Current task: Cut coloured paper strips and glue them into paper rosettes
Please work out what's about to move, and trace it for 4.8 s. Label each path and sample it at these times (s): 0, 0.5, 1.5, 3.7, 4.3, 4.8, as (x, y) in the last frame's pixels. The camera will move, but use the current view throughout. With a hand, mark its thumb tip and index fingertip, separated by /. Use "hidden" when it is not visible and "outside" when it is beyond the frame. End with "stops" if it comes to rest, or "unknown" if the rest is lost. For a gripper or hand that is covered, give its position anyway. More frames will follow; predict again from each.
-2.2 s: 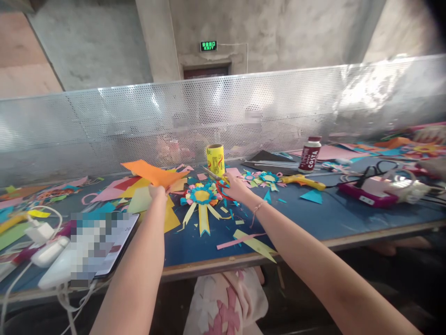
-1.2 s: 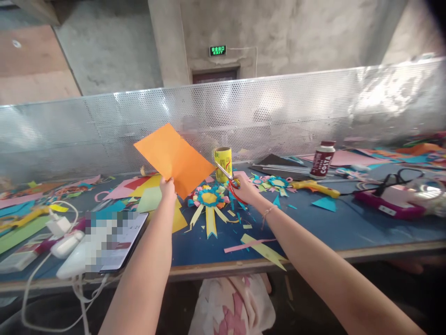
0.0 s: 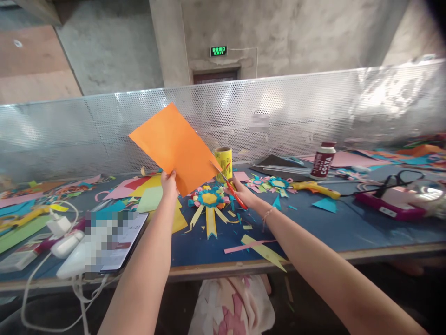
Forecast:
orange paper sheet: (176, 149) (174, 149) (175, 147) (184, 147) stops
left hand: (176, 170)/(173, 165) (177, 170)/(174, 163) (178, 170)/(175, 165) (183, 168)/(179, 168) stops
right hand: (222, 189)/(226, 185) (222, 187)/(225, 185) (222, 187)/(225, 186) (224, 181)/(231, 188) (222, 183)/(230, 190) (225, 180)/(230, 187)

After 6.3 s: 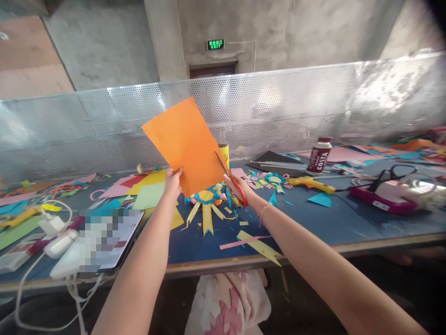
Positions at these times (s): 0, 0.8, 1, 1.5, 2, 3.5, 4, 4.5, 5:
orange paper sheet: (185, 145) (191, 147) (191, 147) (183, 145) (176, 142) (181, 144) (194, 147) (199, 146) (197, 145)
red-handled scissors: (231, 180) (232, 178) (232, 179) (232, 180) (236, 184) (240, 179) (239, 177) stops
left hand: (184, 167)/(180, 166) (186, 168)/(184, 165) (187, 168)/(184, 166) (180, 165)/(177, 165) (170, 163)/(168, 164) (176, 162)/(174, 165) (188, 165)/(185, 166) (194, 164)/(190, 165) (193, 163)/(190, 165)
right hand: (221, 176)/(228, 184) (223, 174)/(228, 183) (223, 174)/(228, 183) (221, 178)/(227, 185) (226, 187)/(233, 186) (231, 170)/(232, 184) (233, 168)/(233, 182) (232, 166)/(228, 174) (231, 167)/(234, 176)

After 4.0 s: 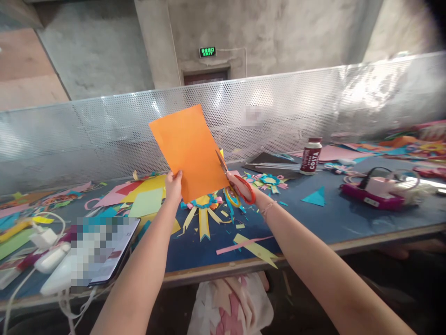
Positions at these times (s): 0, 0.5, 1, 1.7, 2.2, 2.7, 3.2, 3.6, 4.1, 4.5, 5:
orange paper sheet: (188, 152) (193, 151) (191, 150) (180, 151) (187, 156) (196, 161) (199, 161) (200, 164) (189, 163) (191, 160) (193, 157)
red-handled scissors: (233, 180) (236, 179) (234, 178) (240, 182) (240, 182) (238, 186) (237, 188) (239, 189) (245, 188) (246, 192) (239, 198)
small orange paper strip: hidden hidden hidden hidden hidden hidden hidden hidden (210, 185) (217, 185) (225, 184)
left hand: (182, 170)/(180, 171) (188, 169)/(185, 170) (187, 168)/(185, 169) (172, 166)/(168, 175) (171, 167)/(169, 169) (175, 167)/(173, 171) (175, 168)/(174, 170) (176, 168)/(176, 169) (168, 167)/(168, 170) unknown
right hand: (227, 172)/(228, 185) (226, 170)/(222, 178) (225, 171)/(228, 179) (230, 189)/(233, 186) (230, 188)/(231, 183) (230, 194)/(232, 189) (230, 198)/(228, 188) (232, 197)/(229, 191) (231, 191)/(232, 184) (241, 186)/(247, 183) (224, 178)/(228, 183)

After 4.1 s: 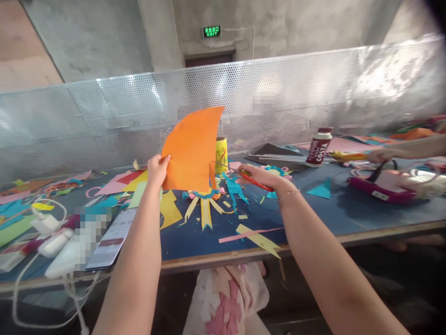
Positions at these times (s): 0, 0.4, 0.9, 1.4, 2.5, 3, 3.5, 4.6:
orange paper sheet: (192, 152) (194, 149) (196, 145) (165, 175) stops
red-handled scissors: (249, 179) (249, 184) (243, 188) stops
small orange paper strip: (213, 175) (219, 175) (228, 175) (228, 175) (220, 175) (216, 175) (214, 168) (225, 177)
yellow hot glue gun: (346, 156) (346, 156) (346, 156) (346, 156) (315, 171) (315, 155) (278, 132) (253, 162)
right hand: (235, 181)/(235, 175) (244, 177)/(250, 174) (228, 169)/(231, 173) (228, 171)/(230, 168) (316, 166)/(325, 174) (328, 154)/(326, 155) (265, 146)/(275, 141) (254, 170)/(257, 166)

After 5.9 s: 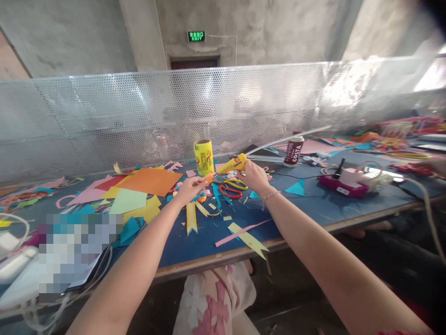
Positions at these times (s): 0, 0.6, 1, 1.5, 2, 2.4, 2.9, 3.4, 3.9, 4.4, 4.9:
small orange paper strip: (208, 179) (202, 169) (197, 166) (192, 168) (193, 166) (200, 170) (201, 180) (197, 171) (202, 172) stops
yellow hot glue gun: (234, 165) (241, 178) stops
left hand: (210, 182)/(207, 186) (205, 174)/(203, 177) (200, 170)/(200, 172) (196, 169)/(191, 170) (194, 167)/(190, 168) (200, 172)/(200, 171) (200, 171)/(199, 171) (199, 170)/(195, 172) (202, 173)/(200, 172) stops
right hand: (238, 171)/(241, 168) (220, 175)/(222, 173) (201, 167)/(203, 170) (202, 171)/(203, 174) (199, 173)/(200, 176) (203, 171)/(204, 171) (206, 169)/(207, 171) (199, 178)/(198, 180) (203, 172)/(205, 176) (204, 170)/(206, 177) (204, 170)/(209, 176)

